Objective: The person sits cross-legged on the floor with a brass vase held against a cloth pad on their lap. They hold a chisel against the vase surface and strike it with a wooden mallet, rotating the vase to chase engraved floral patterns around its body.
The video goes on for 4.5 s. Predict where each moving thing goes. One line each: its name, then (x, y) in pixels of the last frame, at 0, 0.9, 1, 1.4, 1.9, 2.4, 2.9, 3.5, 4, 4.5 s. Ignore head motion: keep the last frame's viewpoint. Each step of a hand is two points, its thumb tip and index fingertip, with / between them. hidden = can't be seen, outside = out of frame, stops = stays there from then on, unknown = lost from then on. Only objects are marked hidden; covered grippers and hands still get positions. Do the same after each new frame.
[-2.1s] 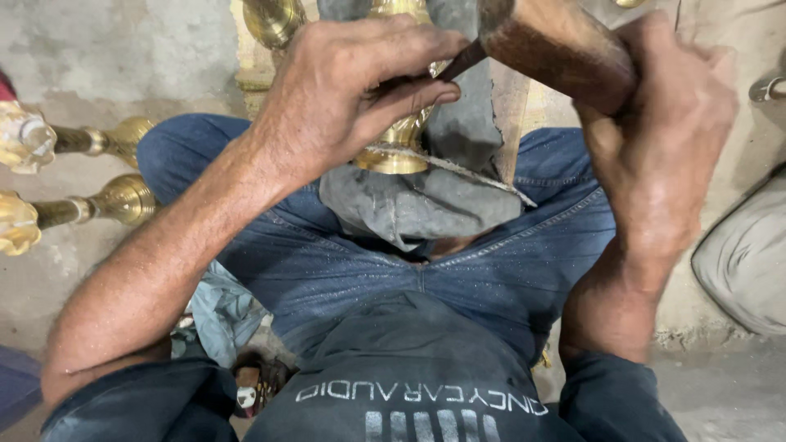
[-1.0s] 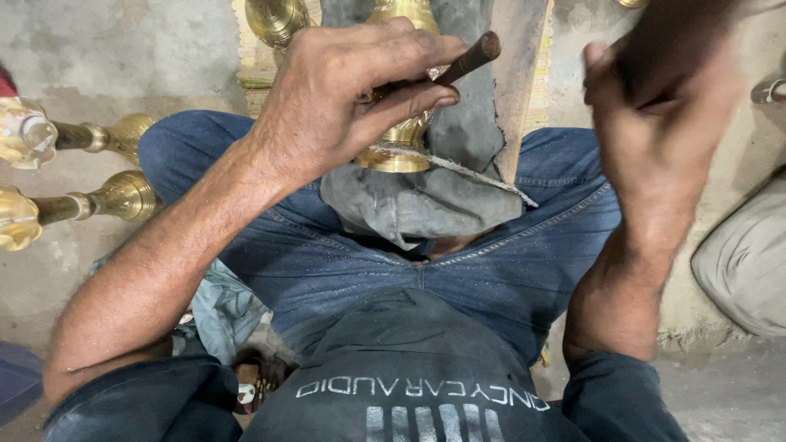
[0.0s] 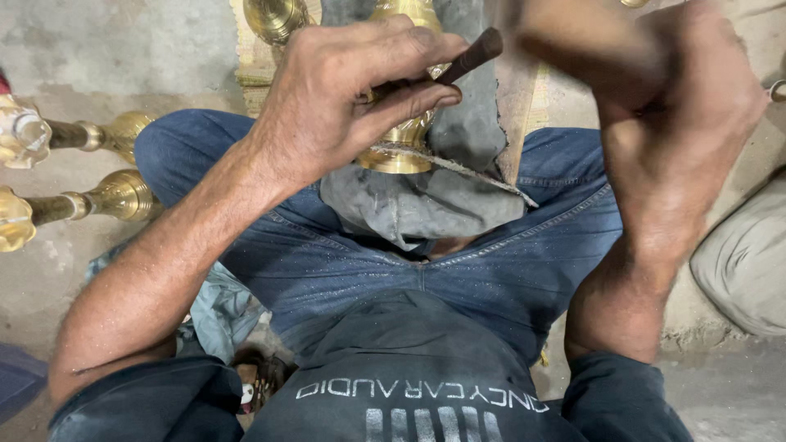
metal chisel: (457, 69) (455, 71) (456, 71) (459, 59) (456, 72) (457, 58) (453, 51) (447, 46) (438, 36) (430, 31)
wooden mallet: (596, 49) (576, 52) (670, 45) (639, 36) (674, 48) (684, 36) (695, 31) (578, 29) outside hidden
left hand: (445, 106)/(454, 52) (438, 102)/(450, 53) (440, 104)/(452, 55) (446, 98)/(454, 44) (437, 104)/(448, 57) (446, 96)/(452, 39) (439, 92)/(447, 39) (435, 88)/(435, 35) (431, 82)/(428, 29) (436, 74)/(433, 22)
right hand: (617, 96)/(624, 78) (624, 90)/(640, 67) (617, 93)/(638, 75) (645, 86)/(680, 24) (610, 89)/(651, 65) (618, 87)/(653, 68) (634, 70)/(673, 51) (646, 61)/(651, 59) (650, 13)/(647, 21) outside/(645, 6)

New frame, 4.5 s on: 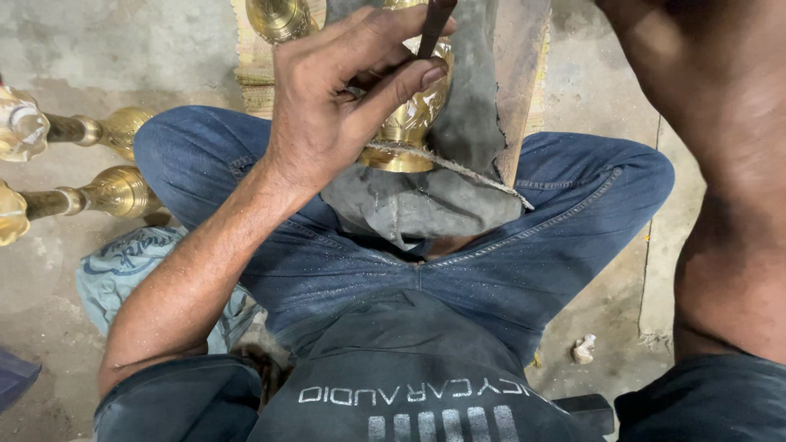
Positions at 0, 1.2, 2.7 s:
metal chisel: (431, 32) (414, 32) (390, 40)
left hand: (436, 75)/(434, 24) (429, 67)/(417, 18) (416, 76)/(393, 35)
right hand: (645, 8)/(637, 15) outside/(635, 6) (607, 14)/(616, 15)

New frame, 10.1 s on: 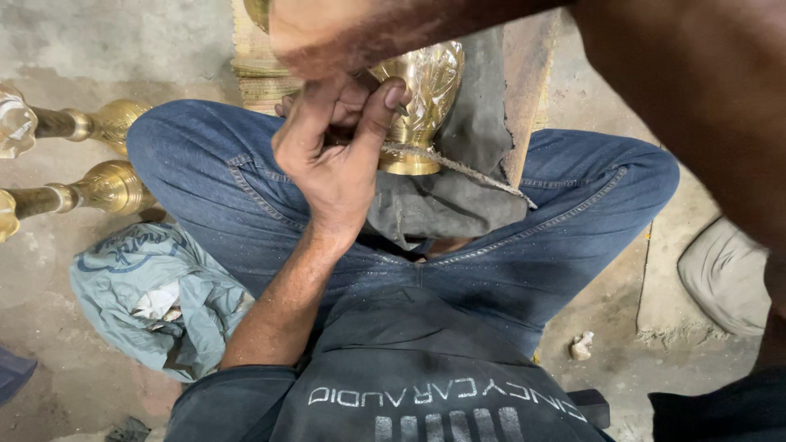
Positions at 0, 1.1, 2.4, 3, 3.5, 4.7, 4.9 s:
metal chisel: (373, 86) (368, 83) hidden (295, 90) (352, 86) hidden hidden
wooden mallet: (424, 22) (306, 2) (509, 48) (463, 0) outside (425, 33) (451, 10)
left hand: (390, 89)/(369, 66) (401, 95)/(386, 75) (432, 111)/(429, 80) (321, 92)/(299, 66) (381, 100)/(359, 89) (404, 94)/(394, 91) (410, 90)/(390, 79)
right hand: (651, 59)/(649, 27) (645, 68)/(641, 33) (655, 72)/(646, 40) (431, 73)/outside (428, 64)/outside (561, 7)/outside (564, 12)/outside

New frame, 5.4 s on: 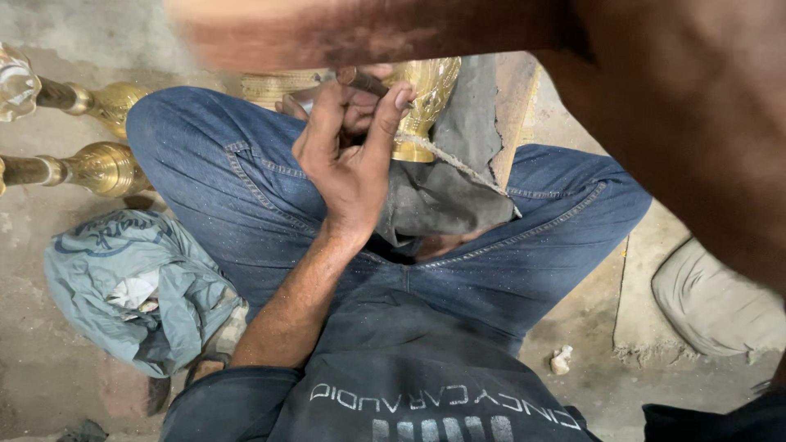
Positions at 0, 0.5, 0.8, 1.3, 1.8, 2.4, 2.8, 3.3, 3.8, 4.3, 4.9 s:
metal chisel: (371, 83) hidden hidden hidden hidden hidden hidden hidden hidden (374, 103) (380, 104)
wooden mallet: (399, 27) (387, 59) (414, 50) (411, 86) (381, 96) (421, 81) (411, 90) (414, 98) (448, 54) (399, 46) (416, 44)
left hand: (393, 98)/(375, 112) (389, 110)/(372, 111) (391, 115)/(366, 109) (383, 129)/(365, 122) (384, 130)/(362, 126) (386, 127)/(363, 122) (388, 136)/(367, 131) (385, 135)/(359, 127) (388, 120)/(370, 113) (384, 120)/(369, 110) (394, 114)/(376, 110)
right hand: (560, 64)/(566, 49) (563, 78)/(567, 63) (562, 75)/(565, 59) (559, 73)/(560, 57) (557, 74)/(559, 56) (561, 74)/(560, 56) (562, 76)/(561, 57) (572, 75)/(571, 55) (585, 65)/(584, 44) (560, 56)/(565, 23) (540, 80)/(562, 30)

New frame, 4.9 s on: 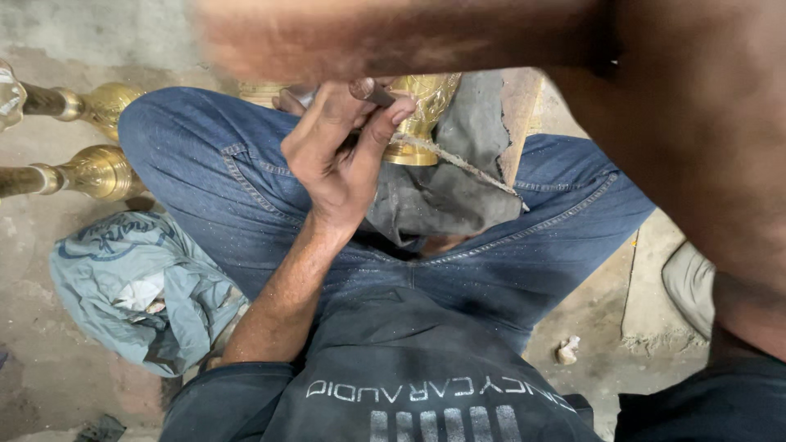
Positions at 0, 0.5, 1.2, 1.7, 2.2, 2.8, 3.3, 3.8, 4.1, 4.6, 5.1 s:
metal chisel: (381, 97) (310, 54) (262, 19) (453, 56) (460, 53) (482, 87) (477, 88) (482, 94) stops
wooden mallet: (418, 33) (488, 11) outside (547, 32) (618, 79) (571, 107) (630, 129) (677, 126) (568, 121) (580, 118) (567, 127)
engraved brass vase: (422, 96) (412, 74) (402, 71) (401, 132) stops
left hand: (395, 107)/(377, 103) (337, 63)/(317, 22) (281, 22)/outside (440, 89)/(449, 40) (443, 92)/(456, 52) (457, 109)/(477, 73) (462, 115)/(483, 73) (458, 121)/(483, 74) (460, 121)/(475, 91) (455, 117)/(476, 81) (463, 121)/(481, 81)
right hand: (551, 69)/(574, 14) (446, 61)/(477, 3) (379, 44)/outside (495, 42)/outside (578, 92)/(620, 70) (567, 106)/(604, 111) (585, 107)/(611, 115) (580, 114)/(602, 119) (576, 112)/(597, 118) (583, 121)/(619, 117) (592, 117)/(616, 122)

